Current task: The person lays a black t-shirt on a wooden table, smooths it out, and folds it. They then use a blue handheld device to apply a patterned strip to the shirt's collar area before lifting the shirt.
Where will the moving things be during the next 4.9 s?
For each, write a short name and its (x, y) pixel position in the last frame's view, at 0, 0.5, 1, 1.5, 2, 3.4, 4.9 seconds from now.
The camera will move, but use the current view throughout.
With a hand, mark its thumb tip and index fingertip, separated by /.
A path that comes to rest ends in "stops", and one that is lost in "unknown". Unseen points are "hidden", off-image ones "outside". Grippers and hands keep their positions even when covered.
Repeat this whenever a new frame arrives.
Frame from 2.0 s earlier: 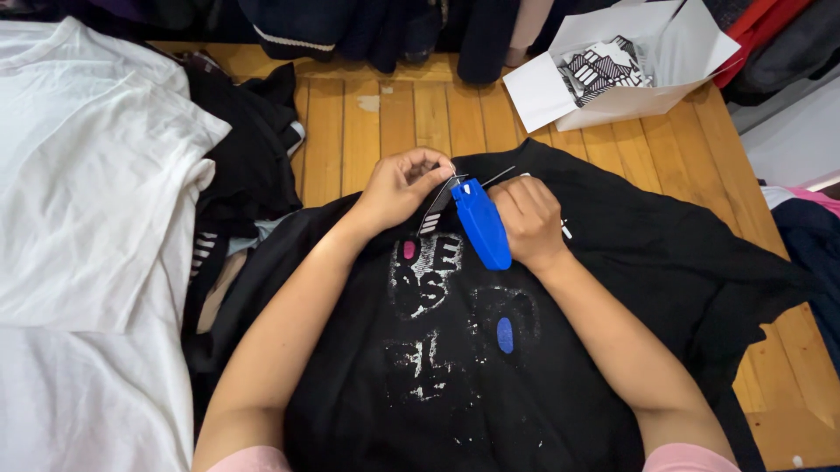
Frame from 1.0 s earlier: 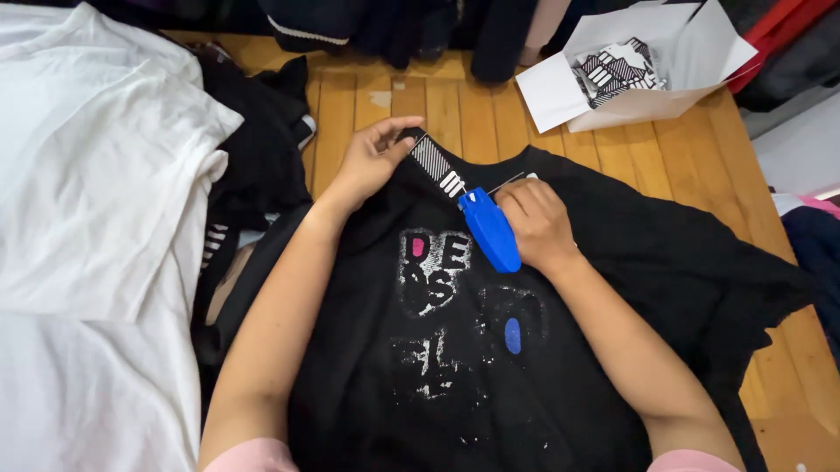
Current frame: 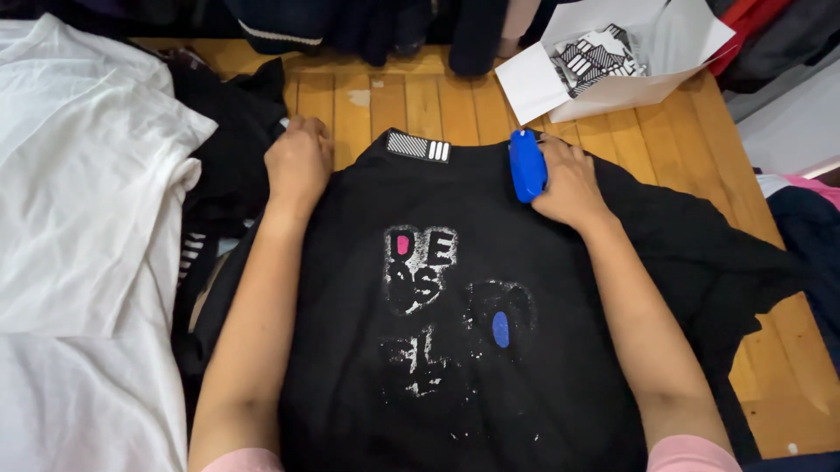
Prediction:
blue tagging gun: (528, 165) (461, 178) (423, 113) (537, 53) (579, 59) (588, 56) (588, 56)
black-and-white striped tag: (419, 148) (419, 148) (419, 148) (419, 148) (419, 148) (404, 128) (385, 161)
left hand: (326, 142)/(322, 140) (443, 158)/(441, 166) (392, 100)/(395, 112) (527, 32)/(513, 48) (564, 44)/(535, 63) (402, 155)/(394, 166) (392, 157)/(379, 128)
right hand: (541, 198)/(536, 153) (489, 187)/(505, 133) (601, 101)/(610, 88) (714, 35)/(711, 21) (664, 56)/(671, 39) (426, 145)/(414, 115) (397, 210)/(391, 191)

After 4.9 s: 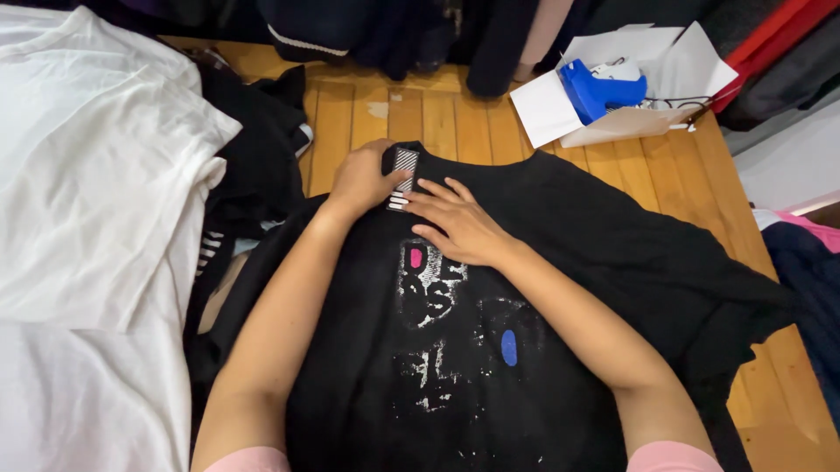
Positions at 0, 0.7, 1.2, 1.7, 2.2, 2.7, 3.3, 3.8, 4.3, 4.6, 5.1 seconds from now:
black printed t-shirt: (488, 345) (487, 346) (484, 347) (485, 343) (485, 342) (485, 347) (486, 351) (482, 341) (473, 345) (453, 364) (501, 367)
black-and-white striped tag: (402, 178) (406, 183) (406, 183) (408, 177) (406, 173) (406, 186) (409, 189) (397, 185) (384, 188) (352, 171) (378, 188)
left hand: (407, 174)/(396, 146) (361, 193)/(358, 193) (351, 172)/(330, 171) (355, 155)/(328, 165) (345, 156)/(325, 156) (360, 202)/(328, 182) (323, 187)/(319, 183) (302, 183)/(303, 175) (303, 158)/(302, 161) (255, 129)/(248, 143) (332, 170)/(318, 178)
right hand: (414, 228)/(408, 209) (555, 182)/(570, 158) (581, 177)/(598, 175) (596, 187)/(608, 179) (650, 187)/(648, 181) (575, 192)/(590, 183) (589, 211)/(597, 207) (583, 185)/(591, 190) (558, 183)/(570, 189) (560, 167)/(569, 155) (619, 179)/(638, 191)

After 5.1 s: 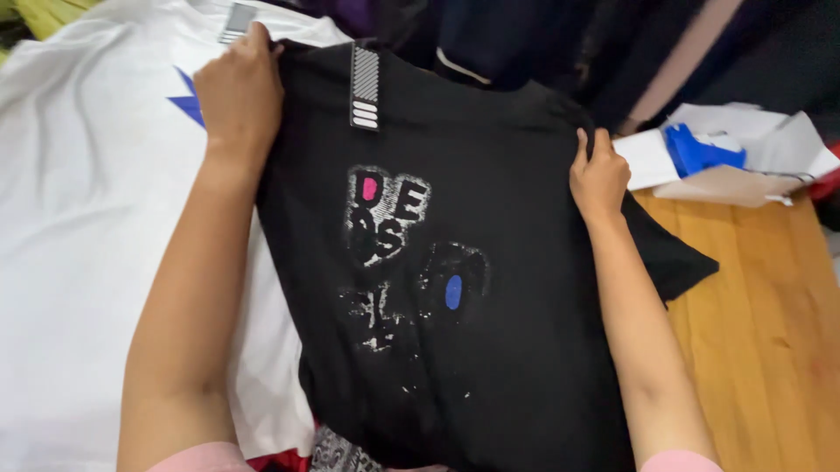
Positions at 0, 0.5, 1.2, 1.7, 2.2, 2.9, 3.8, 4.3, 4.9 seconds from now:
black printed t-shirt: (446, 299) (449, 295) (426, 269) (425, 245) (422, 264) (423, 251) (437, 286) (392, 248) (380, 232)
black-and-white striped tag: (365, 87) (362, 92) (372, 64) (368, 43) (394, 72) stops
left hand: (277, 46)/(258, 51) (273, 57)/(273, 76) (279, 27)/(259, 29) (289, 59)/(280, 55) (266, 69)/(263, 76) (306, 153)/(292, 146) (278, 183)/(270, 167) (222, 32)/(223, 14) (194, 33)/(185, 48)
right hand: (581, 133)/(593, 148) (608, 116)/(620, 129) (571, 128)/(581, 138) (571, 138)/(576, 140) (568, 203)/(561, 186) (527, 253)/(532, 256) (601, 282)/(588, 281) (499, 310)/(498, 289) (479, 305)/(480, 300)

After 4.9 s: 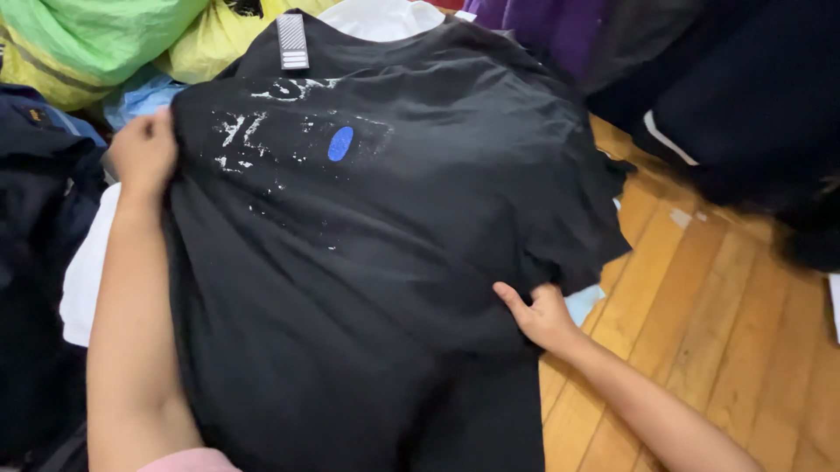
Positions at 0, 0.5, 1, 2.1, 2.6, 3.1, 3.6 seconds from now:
black printed t-shirt: (365, 236) (362, 241) (355, 246) (342, 243) (339, 230) (335, 231) (381, 195)
black-and-white striped tag: (293, 42) (293, 42) (293, 42) (293, 42) (293, 42) (293, 42) outside
left hand: (163, 107)/(167, 127) (159, 207)/(184, 221) (122, 152)/(120, 166) (258, 49)/(245, 35) (284, 51)/(272, 59) (241, 51)/(237, 49) outside
right hand: (498, 285)/(506, 287) (522, 304)/(539, 312) (517, 318)/(505, 308) (549, 210)/(542, 233) (513, 92)/(529, 90) (541, 87)/(550, 104) (628, 59)/(633, 78)

